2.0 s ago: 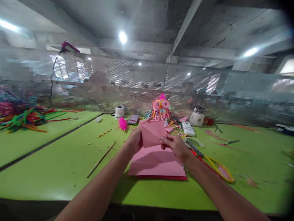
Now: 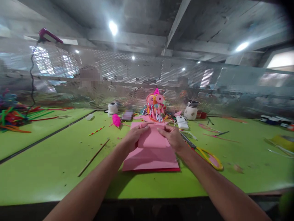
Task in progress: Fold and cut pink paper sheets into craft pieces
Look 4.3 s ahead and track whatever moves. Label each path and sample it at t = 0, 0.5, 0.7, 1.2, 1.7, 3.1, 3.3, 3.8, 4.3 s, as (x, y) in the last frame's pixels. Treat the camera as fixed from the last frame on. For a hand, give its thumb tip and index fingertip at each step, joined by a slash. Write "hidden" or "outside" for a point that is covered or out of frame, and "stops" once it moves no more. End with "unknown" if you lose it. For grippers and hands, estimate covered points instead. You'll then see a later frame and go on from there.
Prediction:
small pink paper sheets: (152, 136) (150, 143) (150, 143) (146, 143) (144, 146) stops
left hand: (151, 128)/(153, 125) (150, 132)/(151, 135) (149, 133)/(149, 135) (144, 132)/(145, 134) (146, 138)/(147, 139) (144, 137)/(146, 138) (144, 137)/(146, 138) (147, 136)/(145, 134) (144, 137)/(145, 138)
right hand: (158, 129)/(164, 135) (154, 134)/(162, 140) (153, 136)/(159, 140) (150, 144)/(159, 144) (142, 156)/(142, 151) (145, 159)/(146, 152) (146, 167)/(145, 157) (146, 168)/(148, 159) (149, 165)/(148, 152)

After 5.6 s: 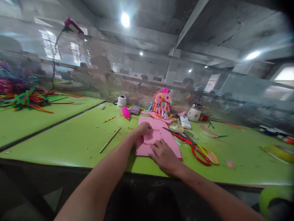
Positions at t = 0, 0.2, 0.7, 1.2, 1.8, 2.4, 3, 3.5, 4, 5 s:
red-handled scissors: (191, 144) (191, 144) (191, 144) (191, 144) (191, 144) (191, 144) (191, 144) (183, 139) (190, 150) (193, 156)
right hand: (149, 154)/(149, 148) (148, 156)/(148, 146) (146, 157)/(146, 143) (145, 158)/(147, 146) (163, 146)/(163, 143) (172, 135)/(170, 140) (185, 135)/(185, 138) (178, 134)/(178, 133) (201, 157)/(195, 150) (202, 163)/(197, 152)

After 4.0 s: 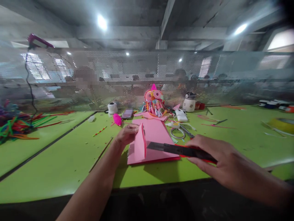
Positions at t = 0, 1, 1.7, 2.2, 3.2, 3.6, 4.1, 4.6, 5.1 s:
small pink paper sheets: (140, 142) (142, 143) (148, 146) (150, 143) (153, 144) (153, 144) (154, 145) (155, 144) (155, 150)
red-handled scissors: (183, 151) (186, 157) (182, 153) (180, 145) (180, 145) (181, 148) (180, 149) (179, 150) (181, 147)
left hand: (138, 130)/(137, 135) (140, 131)/(141, 134) (148, 134)/(146, 137) (146, 134)/(148, 136) (155, 141)/(157, 140) (155, 141)/(156, 140) (156, 141)/(156, 140) (155, 140)/(155, 140) (156, 142)/(153, 143)
right hand: (192, 160)/(186, 152) (194, 166)/(187, 155) (185, 158)/(182, 153) (175, 147)/(172, 145) (177, 150)/(172, 145) (178, 152)/(173, 147) (175, 152)/(171, 148) (175, 153)/(170, 149) (177, 151)/(172, 147)

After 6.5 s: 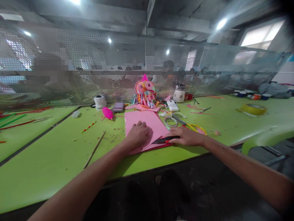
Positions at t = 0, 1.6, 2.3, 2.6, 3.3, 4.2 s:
small pink paper sheets: (147, 142) (149, 141) (146, 141) (146, 140) (143, 126) (143, 128)
red-handled scissors: (171, 139) (181, 124) (181, 127) stops
left hand: (152, 132)/(148, 134) (151, 132)/(150, 132) (143, 137)/(136, 133) (141, 134)/(139, 132) (139, 119)/(140, 119) (138, 118)/(138, 120)
right hand: (169, 143)/(162, 140) (173, 118)/(171, 115) (148, 138)/(143, 126) (148, 137)/(143, 123) (151, 122)/(150, 119) (153, 119)/(156, 125)

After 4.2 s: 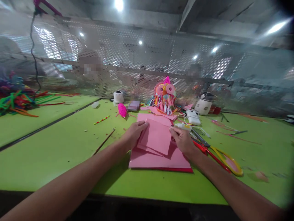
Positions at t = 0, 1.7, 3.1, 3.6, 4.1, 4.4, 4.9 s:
small pink paper sheets: (155, 137) (156, 144) (121, 120) (122, 121) (119, 115) (150, 124) (162, 132)
single pink paper square: hidden (160, 128) (164, 130) (163, 134) (163, 137) (163, 140) hidden
left hand: (151, 124)/(152, 126) (157, 131)/(156, 130) (118, 113)/(115, 112) (116, 118)/(116, 115) (118, 108)/(119, 99) (146, 115)/(149, 106) (158, 117)/(159, 113)
right hand: (170, 129)/(170, 137) (169, 128)/(172, 140) (173, 130)/(172, 124) (172, 132)/(169, 125) (171, 132)/(169, 122) (171, 131)/(169, 121) (169, 129)/(170, 125)

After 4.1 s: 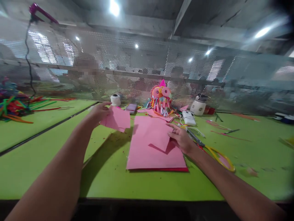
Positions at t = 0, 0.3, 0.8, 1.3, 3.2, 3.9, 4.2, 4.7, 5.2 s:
small pink paper sheets: (117, 118) (147, 127) (159, 134) (160, 125) (159, 131) (160, 130) (160, 130) (160, 131) (158, 129)
left hand: (116, 112)/(116, 103) (143, 118)/(145, 109) (155, 119)/(155, 116) (157, 123)/(153, 112) (158, 135)/(157, 132) (159, 133)/(159, 130) (159, 132)/(157, 131) (158, 131)/(157, 129) (157, 126)/(158, 121)
right hand: (168, 133)/(165, 124) (167, 132)/(165, 123) (165, 130)/(167, 127) (167, 127)/(173, 115) (165, 133)/(164, 127) (166, 132)/(164, 129) (167, 132)/(164, 131) (166, 131)/(164, 130) (166, 132)/(163, 128)

